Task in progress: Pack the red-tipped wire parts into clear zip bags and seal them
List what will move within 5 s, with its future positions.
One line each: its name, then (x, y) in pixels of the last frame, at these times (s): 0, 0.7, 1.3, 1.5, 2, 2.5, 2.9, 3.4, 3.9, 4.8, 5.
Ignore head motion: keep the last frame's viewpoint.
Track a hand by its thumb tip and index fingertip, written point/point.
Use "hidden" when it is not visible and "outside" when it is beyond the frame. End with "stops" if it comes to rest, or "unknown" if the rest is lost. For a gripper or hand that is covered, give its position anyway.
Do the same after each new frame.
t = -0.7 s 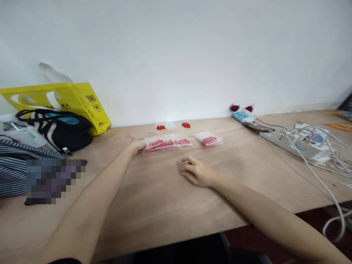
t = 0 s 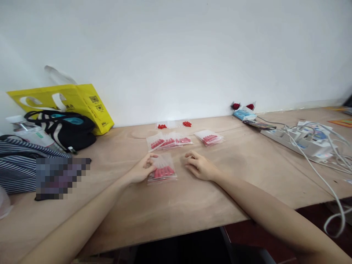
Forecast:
clear zip bag of red-tipped wire parts: (162, 169) (180, 162) (180, 162) (179, 161) (179, 160) (178, 160) stops
left hand: (158, 167)/(159, 158) (170, 179)/(172, 176) (171, 174)/(172, 175) (172, 176)/(172, 173) (169, 170)/(172, 170) (169, 170)/(172, 171) (170, 170)/(173, 171) (170, 171)/(175, 170) (167, 169)/(172, 168) (170, 170)/(176, 170) (170, 171)/(173, 171)
right hand: (188, 167)/(186, 168) (191, 176)/(187, 175) (194, 171)/(192, 171) (192, 168)/(192, 171) (192, 165)/(192, 165) (192, 165)/(193, 167) (178, 169)/(177, 169) (178, 170)/(178, 170) (181, 164)/(180, 166) (178, 167)/(177, 169) (184, 165)/(183, 168)

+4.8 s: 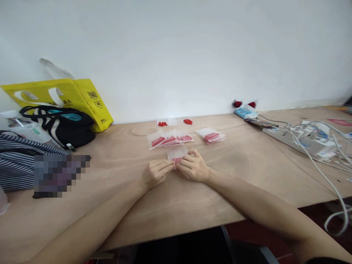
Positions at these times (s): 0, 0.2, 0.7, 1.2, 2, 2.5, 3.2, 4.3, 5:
clear zip bag of red-tipped wire parts: (177, 156) (177, 158) (172, 162) (160, 151) (148, 141) (146, 143) stops
clear zip bag of red-tipped wire parts: (210, 135) (210, 135) (210, 135) (210, 135) (210, 134) (211, 132) (176, 158) (176, 155) (176, 155)
left hand: (172, 168)/(177, 168) (171, 169)/(175, 169) (166, 173)/(167, 167) unknown
right hand: (179, 165)/(179, 167) (185, 163)/(185, 166) (187, 166)/(196, 164) (194, 151)/(199, 153) (220, 136)/(217, 136) (218, 133)/(218, 134) (185, 167)/(182, 165) (186, 162)/(187, 164) (184, 161)/(184, 164)

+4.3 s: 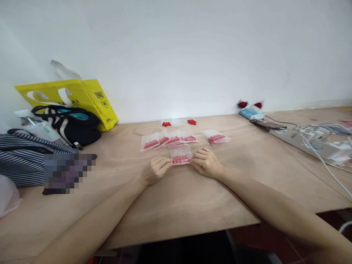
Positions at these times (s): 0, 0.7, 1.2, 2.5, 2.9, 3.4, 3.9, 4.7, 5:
clear zip bag of red-tipped wire parts: (180, 155) (180, 155) (179, 154) (210, 132) (193, 137) stops
clear zip bag of red-tipped wire parts: (216, 136) (216, 136) (216, 136) (216, 136) (216, 136) (215, 136) (215, 138) (180, 160) (173, 161)
left hand: (171, 165)/(174, 166) (173, 166)/(176, 166) (174, 165)/(177, 165) (169, 165)/(171, 156) (170, 165)/(172, 159) (169, 165)/(172, 159) (169, 165)/(172, 159) (177, 171)/(179, 159) (173, 170)/(177, 169)
right hand: (191, 162)/(191, 164) (189, 162)/(188, 165) (179, 163)/(178, 165) (215, 137)/(213, 137) (201, 139)/(197, 138) (222, 137)/(227, 141) (225, 135)/(225, 140) (195, 150)/(197, 154) (190, 156)/(192, 155)

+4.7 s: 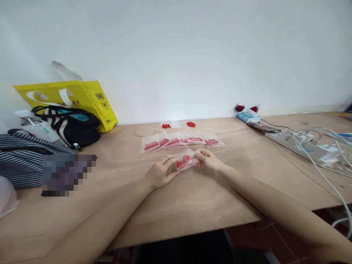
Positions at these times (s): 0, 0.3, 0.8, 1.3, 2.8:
clear zip bag of red-tipped wire parts: (185, 160) (178, 161) (179, 160) (180, 157) (181, 157)
left hand: (177, 172)/(180, 160) (174, 171)/(178, 170) (175, 171)/(176, 172) (173, 165)/(173, 168) (175, 168)/(178, 168)
right hand: (196, 152)/(197, 156) (190, 157)/(192, 156) (188, 168)/(186, 163) (189, 163)/(187, 161) (180, 167)/(181, 169)

